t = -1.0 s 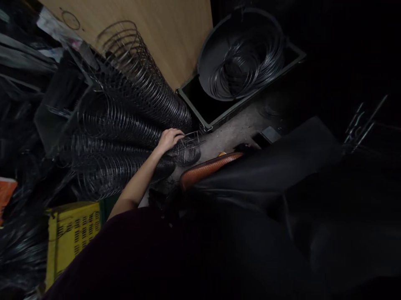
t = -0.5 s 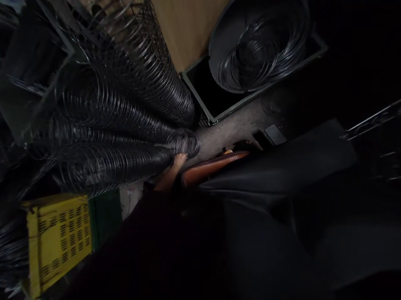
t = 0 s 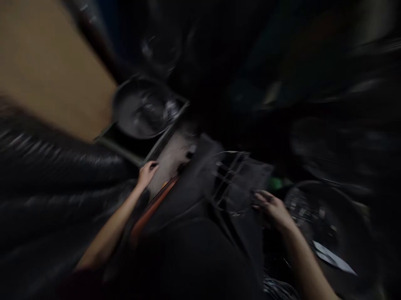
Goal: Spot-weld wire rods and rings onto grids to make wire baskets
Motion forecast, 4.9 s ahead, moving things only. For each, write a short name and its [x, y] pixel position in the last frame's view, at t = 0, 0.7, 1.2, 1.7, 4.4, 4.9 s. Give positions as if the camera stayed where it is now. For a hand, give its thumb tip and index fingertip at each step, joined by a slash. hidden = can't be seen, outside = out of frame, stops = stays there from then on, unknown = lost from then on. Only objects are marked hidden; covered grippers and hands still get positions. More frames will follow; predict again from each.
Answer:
round wire grid: [234, 182] [245, 170] [273, 167] [256, 166] hidden hidden
thin wire ring: hidden [379, 60] [366, 119] [251, 169] hidden hidden
left hand: [162, 165]/[161, 166] [244, 146]/[241, 145] [274, 123]/[270, 113] [241, 138]/[243, 133] [164, 124]/[162, 124] unknown
right hand: [243, 191]/[241, 190] outside outside [290, 157]/[282, 147] unknown

